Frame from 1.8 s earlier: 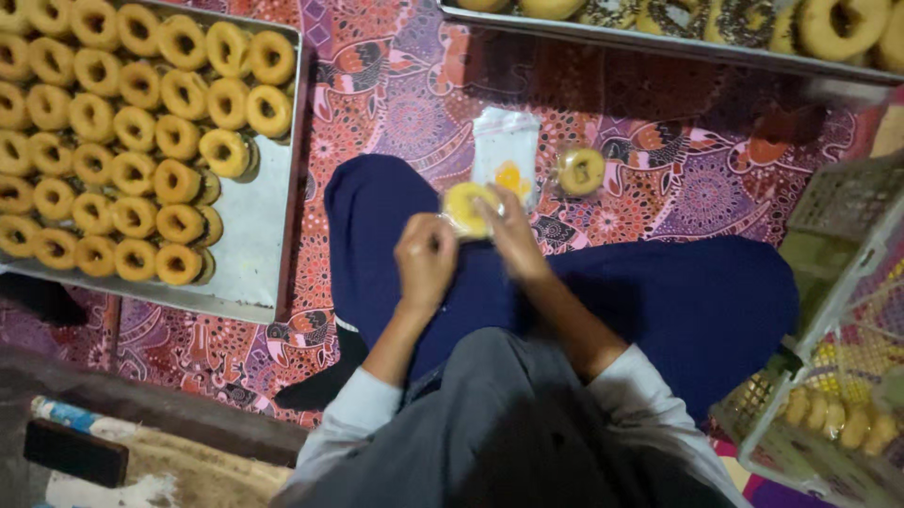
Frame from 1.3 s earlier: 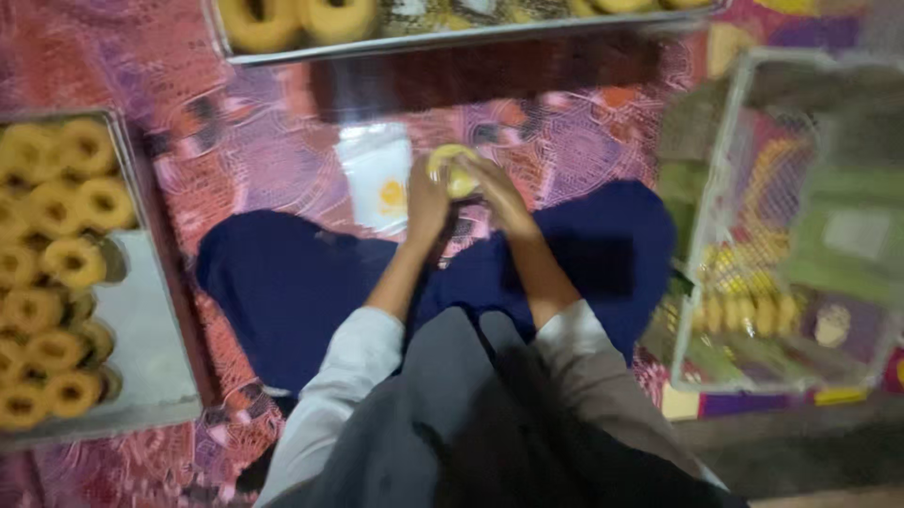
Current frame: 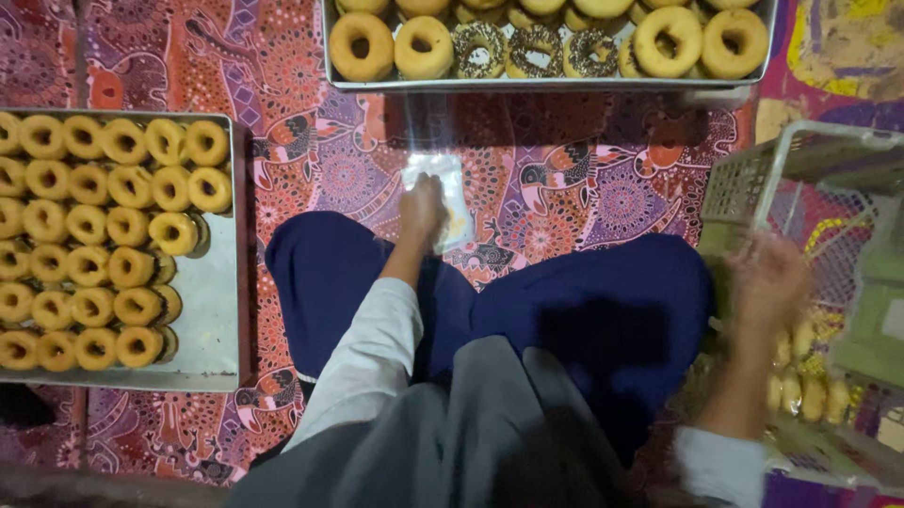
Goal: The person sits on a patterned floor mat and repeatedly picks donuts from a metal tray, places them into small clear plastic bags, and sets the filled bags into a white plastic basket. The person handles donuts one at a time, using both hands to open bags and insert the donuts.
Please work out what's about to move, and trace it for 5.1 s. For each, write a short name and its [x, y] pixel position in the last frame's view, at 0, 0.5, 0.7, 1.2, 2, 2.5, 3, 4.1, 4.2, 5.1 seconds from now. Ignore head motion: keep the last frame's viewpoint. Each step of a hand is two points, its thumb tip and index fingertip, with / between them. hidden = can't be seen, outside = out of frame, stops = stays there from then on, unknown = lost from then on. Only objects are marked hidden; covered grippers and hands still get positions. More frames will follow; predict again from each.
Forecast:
chocolate sprinkle donut: [422, 48] [422, 48] [422, 48] [422, 48] [425, 95] [364, 177] [361, 158] [353, 282] [352, 292] [332, 285]
clear bag with yellow logo: [435, 200] [436, 197] [431, 208] [424, 165] [347, 150] [345, 155] [349, 144] [353, 278] [353, 289] [333, 286]
left hand: [434, 201]/[435, 192] [432, 196]/[415, 158] [381, 185]/[379, 162] [443, 209]/[424, 182] [293, 149]/[331, 133] [292, 151]/[331, 110] [374, 190]/[365, 180] [335, 286]/[338, 276] [332, 289]/[335, 278] [300, 307]/[311, 316]
right hand: [760, 245]/[758, 241] [457, 203]/[460, 195] [458, 196]/[463, 197] [442, 201]/[438, 164] [421, 118]/[447, 59] [377, 212]/[389, 159] [387, 184]/[386, 142] [321, 286]/[300, 268] [346, 252]/[331, 225] [366, 281]/[370, 284]

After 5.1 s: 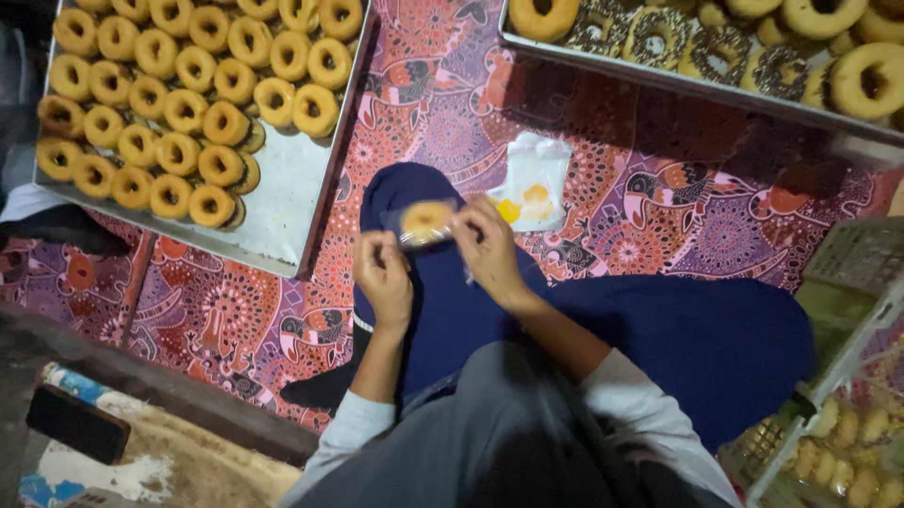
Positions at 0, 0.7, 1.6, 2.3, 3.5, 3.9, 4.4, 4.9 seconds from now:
chocolate sprinkle donut: [425, 222] [601, 193] stops
chocolate sprinkle donut: [544, 13] [544, 13] [544, 13] outside [510, 96] [450, 195] [427, 247] [437, 205]
clear bag with yellow logo: [425, 223] [601, 193] stops
clear bag with yellow logo: hidden [536, 175] [539, 156] [427, 92] [504, 82] [452, 192] [429, 241] [437, 195]
left hand: [390, 233]/[396, 245] [528, 171]/[531, 169] [529, 144]/[529, 131] [383, 71]/[407, 69] [548, 195]/[484, 108] [433, 193]/[441, 183] [422, 216]/[426, 204] [424, 219]/[408, 199]
right hand: [456, 227]/[458, 232] [606, 187]/[624, 169] [546, 165]/[536, 138] [515, 7]/outside [510, 131]/[533, 73] [477, 189]/[476, 177] [425, 230]/[413, 209] [459, 235]/[456, 195]

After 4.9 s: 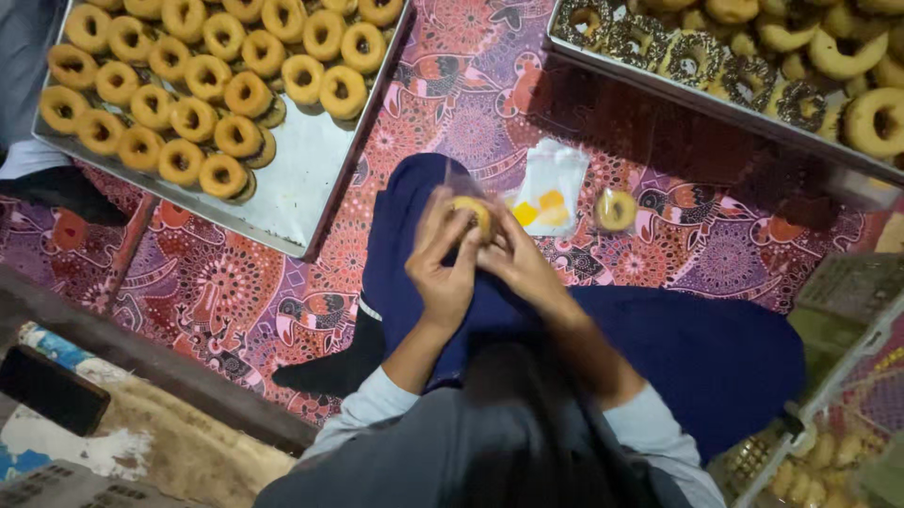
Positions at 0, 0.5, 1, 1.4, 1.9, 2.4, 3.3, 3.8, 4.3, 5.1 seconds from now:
chocolate sprinkle donut: [469, 219] [468, 211] [466, 228] [476, 232] [610, 218] [614, 219] [622, 220] stops
chocolate sprinkle donut: [879, 123] [879, 123] [879, 123] [879, 123] [879, 123] [879, 123] [879, 123] [722, 183] [595, 134] [476, 229]
clear bag with yellow logo: [468, 209] [467, 211] [466, 226] [476, 232] [611, 218] [614, 219] stops
clear bag with yellow logo: hidden hidden hidden hidden [546, 188] [563, 190] [566, 143] [554, 129] [591, 117] [475, 226]
left hand: [455, 230]/[441, 209] [430, 217]/[439, 220] [429, 215]/[435, 217] [452, 245]/[449, 253] [546, 183]/[545, 183] [560, 179]/[556, 167] [548, 108]/[550, 105] [517, 100]/[557, 92] [589, 168]/[588, 135] [457, 205]/[459, 201]
right hand: [482, 251]/[481, 212] [497, 201]/[490, 206] [492, 199]/[487, 214] [507, 245]/[507, 242] [630, 216]/[660, 204] [582, 177]/[581, 169] [778, 110]/[797, 127] [707, 213]/[738, 157] [580, 176]/[630, 126] [496, 214]/[494, 202]

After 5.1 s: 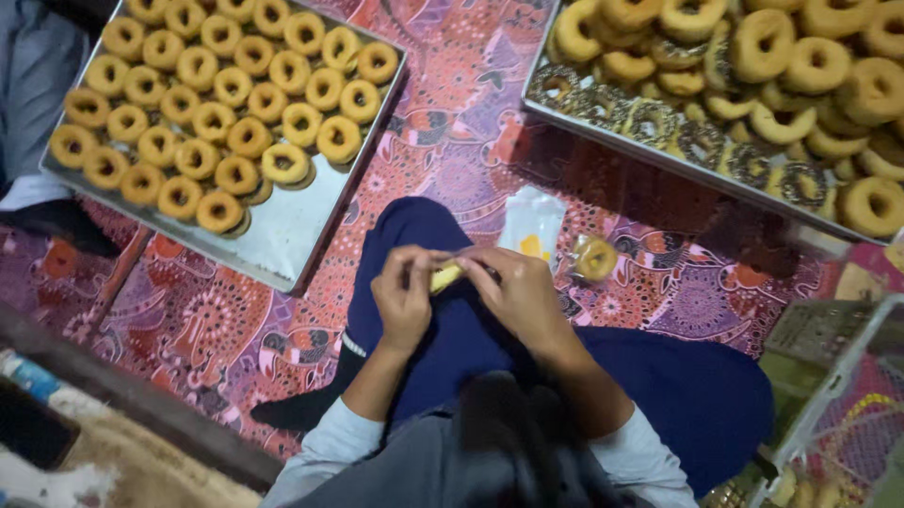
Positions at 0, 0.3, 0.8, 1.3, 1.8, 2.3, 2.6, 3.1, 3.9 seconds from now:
chocolate sprinkle donut: hidden hidden hidden hidden hidden hidden [575, 276] [674, 326] hidden
chocolate sprinkle donut: [595, 258] [595, 258] [595, 258] [595, 258] [595, 258] [595, 258] [583, 267] [696, 313] hidden
chocolate sprinkle donut: [445, 277] [428, 288] [432, 287] [449, 278] [447, 260] [577, 275] [585, 260] [720, 328] hidden
clear bag with yellow logo: hidden hidden hidden hidden hidden hidden [575, 276] [674, 326] hidden
clear bag with yellow logo: [593, 258] [593, 258] [593, 258] [593, 258] [593, 258] [593, 258] [582, 267] [695, 313] hidden
clear bag with yellow logo: [445, 272] [430, 279] [434, 284] [447, 273] [446, 260] [574, 276] [581, 261] [704, 325] hidden
left hand: [428, 253]/[430, 249] [413, 253]/[417, 248] [426, 257]/[433, 250] [432, 260]/[415, 243] [410, 261]/[415, 270] [539, 275]/[532, 273] [582, 255]/[565, 249] [542, 240]/[539, 235] [512, 224]/[511, 225]
right hand: [464, 261]/[462, 251] [458, 257]/[452, 264] [435, 264]/[425, 242] [456, 284]/[453, 256] [484, 250]/[478, 258] [576, 272]/[572, 265] [594, 255]/[608, 254] [716, 339]/[716, 324] [837, 442]/[860, 441]

